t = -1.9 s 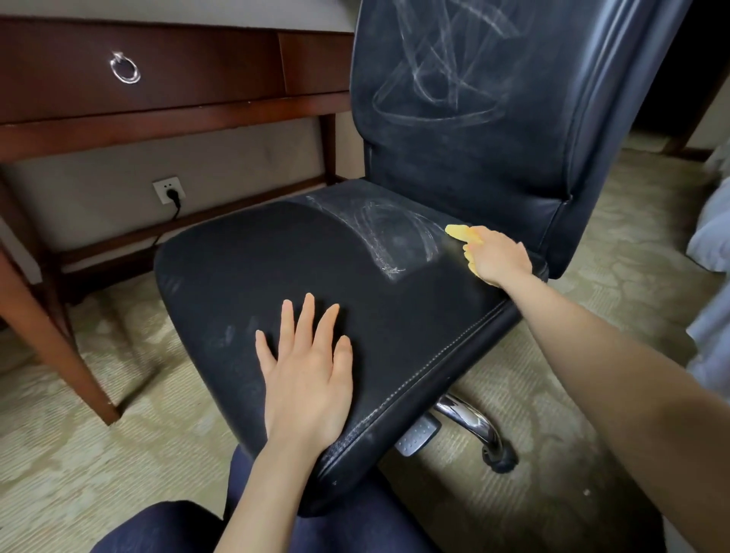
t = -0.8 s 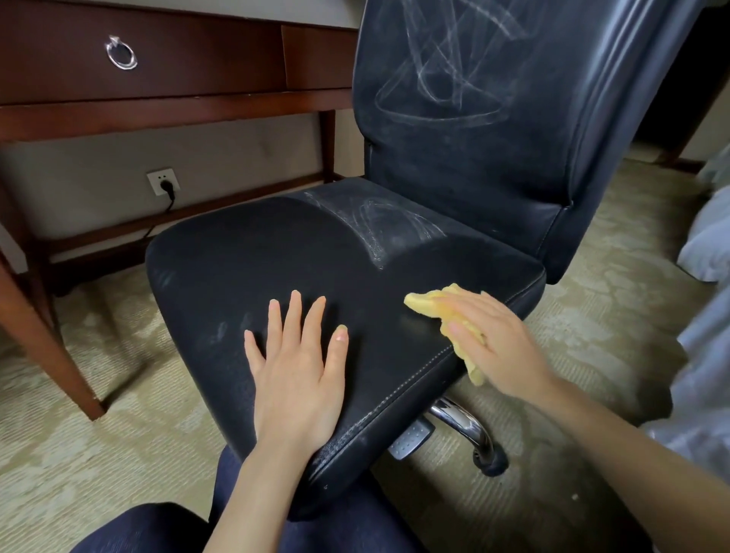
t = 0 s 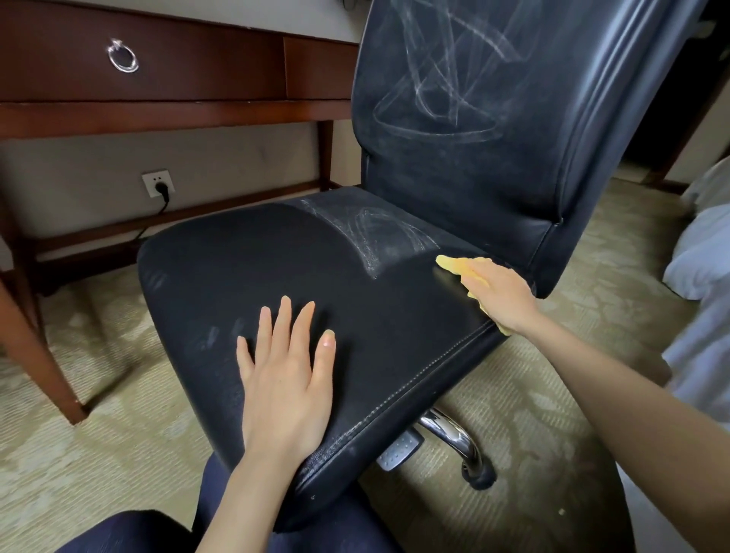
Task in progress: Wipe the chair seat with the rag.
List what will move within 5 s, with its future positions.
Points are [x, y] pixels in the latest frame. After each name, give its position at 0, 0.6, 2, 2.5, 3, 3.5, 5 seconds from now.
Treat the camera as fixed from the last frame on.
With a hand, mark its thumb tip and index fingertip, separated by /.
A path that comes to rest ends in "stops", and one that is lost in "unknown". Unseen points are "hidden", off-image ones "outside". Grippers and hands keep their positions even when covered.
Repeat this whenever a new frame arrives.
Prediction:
yellow rag: [465, 271] [306, 304] [192, 292] [179, 238] [161, 279] [177, 235] [306, 324]
left hand: [322, 334]/[308, 294] [211, 351]/[172, 322] [201, 308]/[193, 259] [156, 267]/[136, 237] [132, 212]/[161, 226] [51, 230]/[79, 184] [244, 356]/[240, 325]
right hand: [466, 276]/[442, 261] [307, 315]/[284, 298] [183, 255]/[144, 233] [149, 145]/[105, 138] [140, 253]/[136, 222] [206, 95]/[195, 118] [328, 287]/[324, 271]

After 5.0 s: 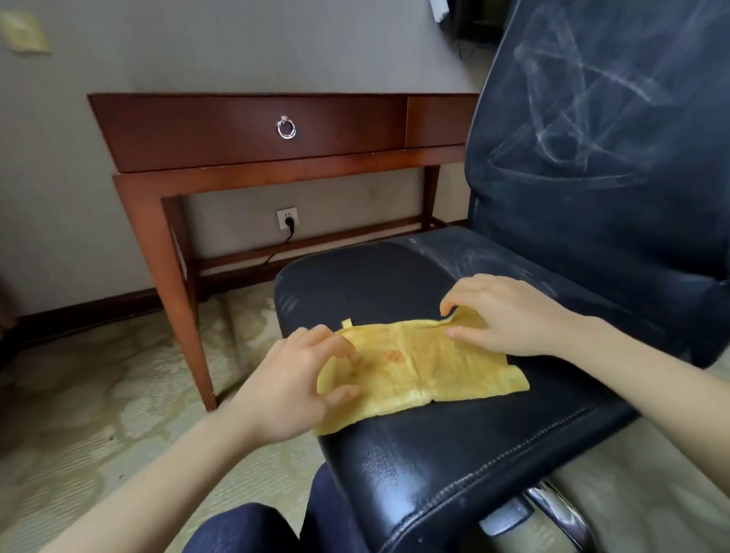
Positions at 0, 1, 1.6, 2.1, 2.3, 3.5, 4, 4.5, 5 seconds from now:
yellow rag: [417, 365] [369, 324] [445, 304] [436, 336] [437, 341] [513, 291] [415, 339] [593, 374] [607, 324]
black leather office chair: [525, 291] [525, 291] [525, 291] [525, 291] [503, 267] [466, 258] [472, 249] [513, 294] [490, 306]
left hand: [363, 387]/[361, 358] [359, 248]/[383, 248] [372, 257]/[385, 232] [394, 392]/[365, 309] [392, 409]/[356, 326] [484, 402]/[493, 366] [393, 394]/[355, 311] [402, 416]/[360, 330] [486, 481]/[420, 360]
right hand: [440, 332]/[436, 315] [378, 228]/[360, 223] [436, 264]/[432, 249] [435, 343]/[443, 332] [431, 350]/[416, 327] [526, 285]/[520, 290] [418, 357]/[407, 340] [607, 393]/[581, 361] [614, 326]/[617, 327]

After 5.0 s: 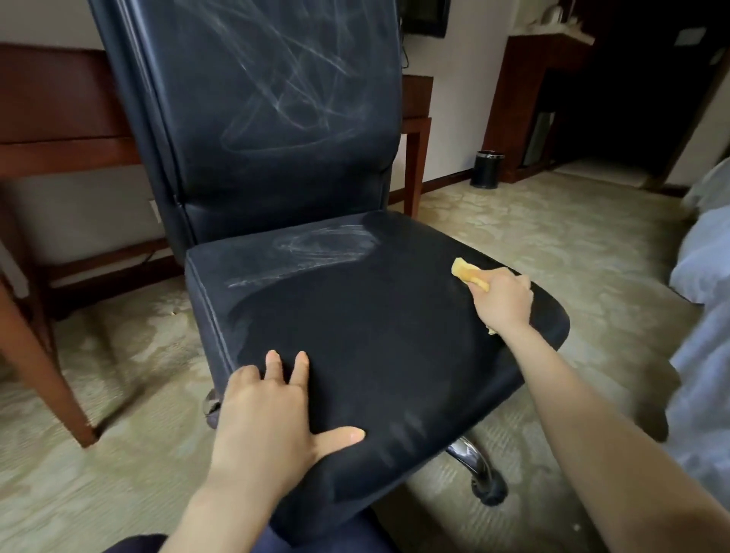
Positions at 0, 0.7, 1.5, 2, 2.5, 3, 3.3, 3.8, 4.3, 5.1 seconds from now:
yellow rag: [471, 277] [266, 304] [406, 326] [393, 267] [297, 314] [502, 328] [501, 310] [303, 335] [425, 362] [436, 279]
black leather office chair: [325, 262] [284, 265] [243, 280] [235, 288] [254, 281] [291, 298] [292, 298] [282, 307] [290, 308] [255, 298]
left hand: [370, 435]/[308, 335] [388, 431]/[325, 342] [373, 403]/[352, 331] [298, 380]/[253, 336] [287, 391]/[253, 360] [295, 399]/[260, 359] [288, 395]/[262, 361] [271, 384]/[268, 343] [275, 385]/[264, 346] [292, 401]/[272, 358]
right hand: [476, 278]/[479, 279] [274, 313]/[257, 302] [417, 336]/[398, 323] [402, 263]/[395, 255] [296, 327]/[296, 311] [519, 342]/[504, 334] [512, 309]/[514, 312] [308, 352]/[303, 334] [420, 371]/[409, 367] [437, 277]/[453, 274]

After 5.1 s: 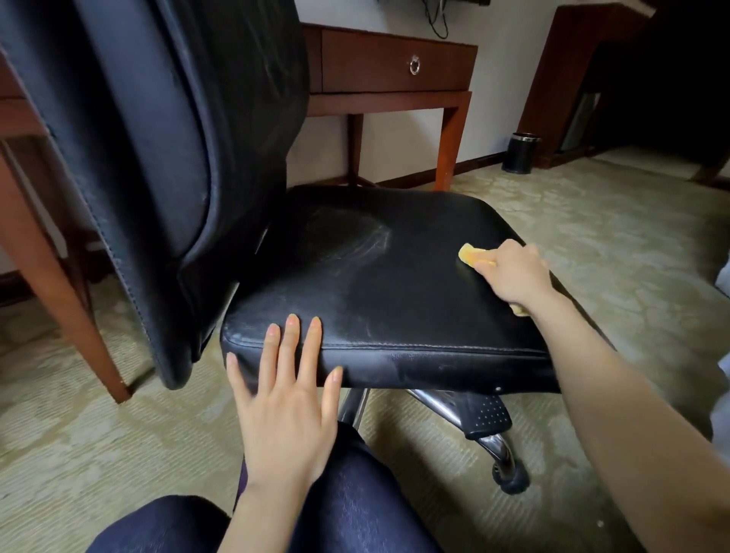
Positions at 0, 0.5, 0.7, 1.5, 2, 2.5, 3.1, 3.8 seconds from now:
yellow rag: [477, 259] [378, 222] [370, 224] [332, 272] [385, 207] [325, 220] [294, 273] [341, 192]
black leather office chair: [319, 253] [306, 239] [302, 240] [297, 236] [274, 225] [275, 226] [270, 227] [267, 227]
left hand: [331, 371]/[309, 327] [319, 365]/[310, 319] [301, 327]/[290, 291] [291, 325]/[250, 281] [267, 294]/[247, 274] [253, 298]/[237, 270] [238, 297]/[228, 261] [239, 294]/[238, 267]
right hand: [479, 256]/[495, 254] [374, 212]/[395, 218] [376, 227]/[382, 224] [349, 275]/[317, 264] [390, 208]/[396, 200] [336, 223]/[319, 222] [312, 274]/[286, 266] [347, 187]/[347, 189]

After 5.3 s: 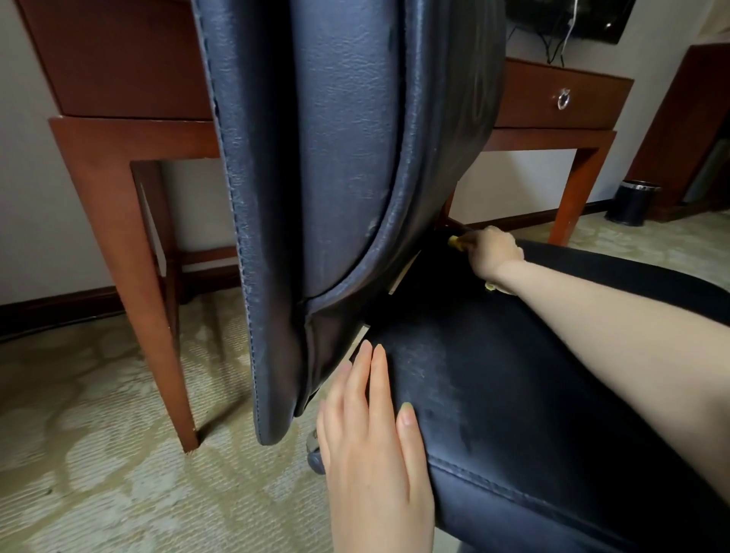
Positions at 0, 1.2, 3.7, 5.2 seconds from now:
yellow rag: [461, 245] [467, 391] [599, 540] [394, 445]
black leather office chair: [445, 302] [480, 318] [488, 344] [488, 328]
left hand: [405, 404]/[382, 347] [489, 517]/[359, 384] [396, 479]/[369, 402] [355, 472]/[326, 395]
right hand: [472, 243]/[465, 237] [490, 410]/[449, 380] outside [415, 455]/[394, 470]

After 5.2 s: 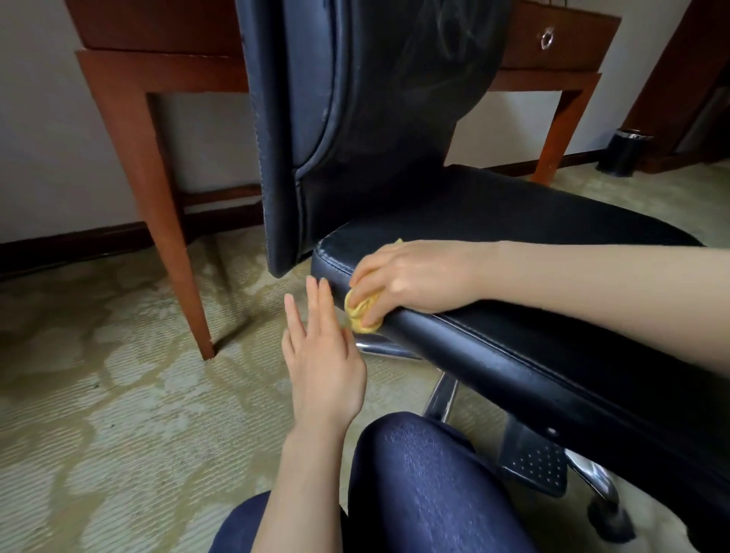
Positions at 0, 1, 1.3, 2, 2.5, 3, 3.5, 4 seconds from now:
yellow rag: [365, 306] [559, 379] [627, 427] [418, 323] [369, 252] [537, 229] [662, 259] [519, 351]
black leather office chair: [433, 222] [447, 228] [452, 230] [459, 219] [479, 217] [500, 216] [510, 227] [532, 227]
left hand: [337, 323]/[316, 272] [388, 328]/[368, 278] [395, 335]/[371, 281] [396, 326]/[369, 278] [391, 350]/[369, 289] [426, 366]/[409, 295] [586, 446]/[511, 365] [441, 364]/[432, 305]
right hand: [379, 310]/[365, 323] [570, 443]/[549, 457] [640, 486]/[621, 486] [434, 314]/[410, 332] [395, 248]/[360, 251] [557, 240]/[536, 220] [685, 284]/[667, 260] [523, 383]/[495, 338]

